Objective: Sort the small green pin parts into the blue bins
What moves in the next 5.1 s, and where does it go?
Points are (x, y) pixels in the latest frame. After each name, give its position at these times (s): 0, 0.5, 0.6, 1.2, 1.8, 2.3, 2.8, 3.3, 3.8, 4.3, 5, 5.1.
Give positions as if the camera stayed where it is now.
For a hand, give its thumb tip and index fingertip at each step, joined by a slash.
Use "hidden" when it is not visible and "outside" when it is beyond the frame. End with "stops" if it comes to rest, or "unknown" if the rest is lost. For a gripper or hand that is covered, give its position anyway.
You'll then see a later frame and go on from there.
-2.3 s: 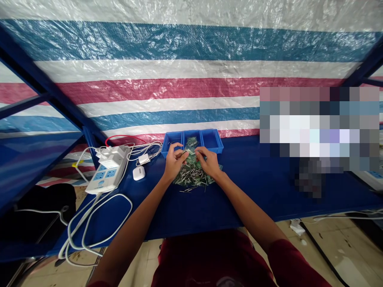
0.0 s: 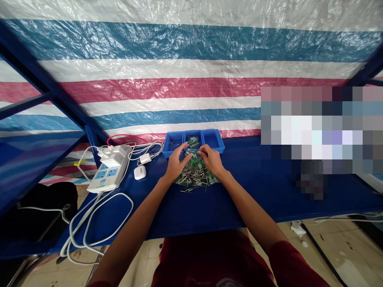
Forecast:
small green plastic bag: (194, 155) (191, 153) (191, 152) (193, 156) (193, 157) (192, 153) (192, 154) (192, 142) (192, 142) (192, 142) hidden hidden
small green plastic bag: hidden hidden hidden hidden hidden hidden hidden (195, 162) (195, 161) (195, 161) (193, 153) (193, 153)
left hand: (191, 155)/(188, 143) (189, 153)/(186, 145) (189, 152)/(187, 145) (193, 157)/(192, 156) (189, 152)/(190, 153) (192, 155)/(188, 149) (181, 147)/(184, 153) (176, 147)/(180, 153) (186, 154)/(188, 155) (187, 154)/(189, 155) (191, 155)/(189, 152) (191, 155)/(189, 155)
right hand: (199, 152)/(199, 153) (201, 155)/(192, 150) (199, 155)/(192, 150) (196, 153)/(194, 155) (197, 154)/(193, 152) (195, 153)/(196, 150) (195, 154)/(197, 159) (203, 149)/(202, 144) (196, 163)/(196, 158) (196, 164)/(195, 157) (200, 151)/(195, 150) (199, 151)/(195, 151)

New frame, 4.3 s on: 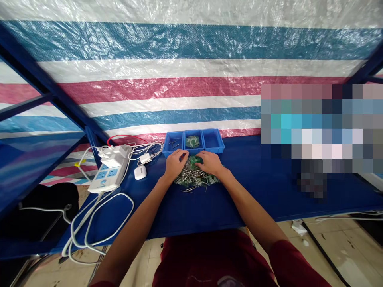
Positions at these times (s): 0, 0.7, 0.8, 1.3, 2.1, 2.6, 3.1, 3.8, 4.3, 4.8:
small green plastic bag: (195, 161) (192, 153) (193, 152) (192, 154) (190, 153) (192, 154) (189, 151) (194, 157) (192, 155) (192, 155)
left hand: (187, 154)/(189, 155) (191, 155)/(189, 152) (191, 155)/(189, 155) (190, 156)/(190, 157) (187, 153)/(187, 154) (190, 155)/(189, 155) (188, 153)/(185, 147) (193, 156)/(192, 155) (191, 154)/(190, 152) (188, 154)/(186, 152)
right hand: (196, 164)/(195, 157) (200, 150)/(195, 150) (199, 150)/(195, 151) (195, 153)/(195, 153) (193, 156)/(195, 157) (195, 155)/(200, 160) (201, 154)/(193, 145) (196, 154)/(196, 155) (195, 155)/(195, 157) (199, 156)/(191, 149)

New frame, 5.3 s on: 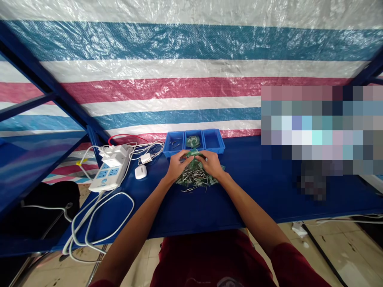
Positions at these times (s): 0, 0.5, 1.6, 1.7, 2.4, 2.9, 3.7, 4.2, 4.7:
small green plastic bag: (194, 155) (194, 154) (192, 154) (192, 156) (193, 154) (192, 157) (195, 141) stops
left hand: (194, 157)/(192, 155) (191, 156)/(190, 152) (190, 153)/(186, 151) (190, 153)/(187, 149) (190, 155)/(189, 155) (189, 152)/(186, 146) (173, 147)/(178, 150) (183, 151)/(185, 153) (187, 160)/(189, 159)
right hand: (196, 156)/(196, 159) (196, 157)/(201, 165) (199, 158)/(192, 151) (198, 158)/(191, 154) (194, 158)/(193, 153) (199, 157)/(192, 152) (198, 151)/(198, 148) (207, 149)/(204, 143) (200, 156)/(196, 154)

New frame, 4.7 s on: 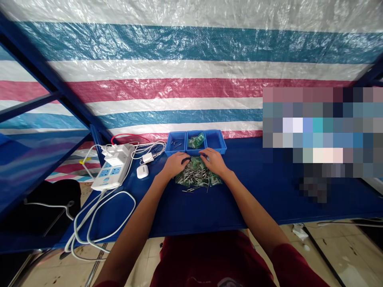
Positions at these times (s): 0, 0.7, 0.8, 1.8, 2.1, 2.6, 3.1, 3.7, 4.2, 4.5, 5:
small clear plastic bag: hidden (192, 160) (193, 160) (194, 155) (194, 153) (195, 153) (196, 154) (213, 143) (214, 141) stops
left hand: (189, 160)/(191, 158) (188, 162)/(192, 158) (188, 160)/(192, 157) (193, 155)/(190, 150) (192, 153)/(190, 151) (193, 153)/(189, 147) (192, 154)/(193, 153) (189, 152)/(190, 151) (192, 157)/(193, 157) (198, 175)/(199, 158) (194, 187)/(197, 165)
right hand: (202, 156)/(197, 154) (199, 158)/(195, 157) (199, 157)/(195, 157) (199, 154)/(197, 157) (200, 155)/(194, 151) (201, 155)/(195, 148) (198, 154)/(196, 151) (212, 147)/(211, 146) (205, 163)/(208, 161) (205, 177)/(201, 165) (201, 185)/(197, 166)

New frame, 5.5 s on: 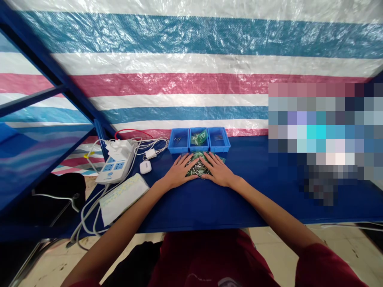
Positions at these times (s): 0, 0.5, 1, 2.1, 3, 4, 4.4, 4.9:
left hand: (197, 177)/(198, 159) (197, 180)/(198, 160) (196, 169)/(197, 156) (195, 151)/(196, 148) (196, 148)/(195, 152) (197, 150)/(197, 150) (196, 151)/(196, 153) (192, 150)/(198, 148)
right hand: (201, 176)/(199, 157) (202, 179)/(201, 157) (204, 168)/(204, 164) (204, 148)/(204, 149) (202, 148)/(202, 152) (200, 150)/(201, 156) (206, 146)/(203, 154) (207, 145)/(204, 153)

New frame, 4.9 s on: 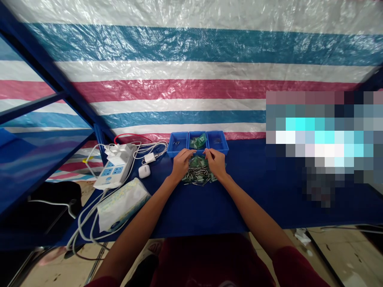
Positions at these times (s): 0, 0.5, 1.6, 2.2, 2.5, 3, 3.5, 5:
right hand: (206, 149)/(203, 157) (198, 155)/(197, 156) (205, 150)/(203, 158) (198, 156)/(197, 159) (202, 152)/(200, 158) (207, 150)/(202, 154) (199, 155)/(198, 157) (206, 154)/(204, 158)

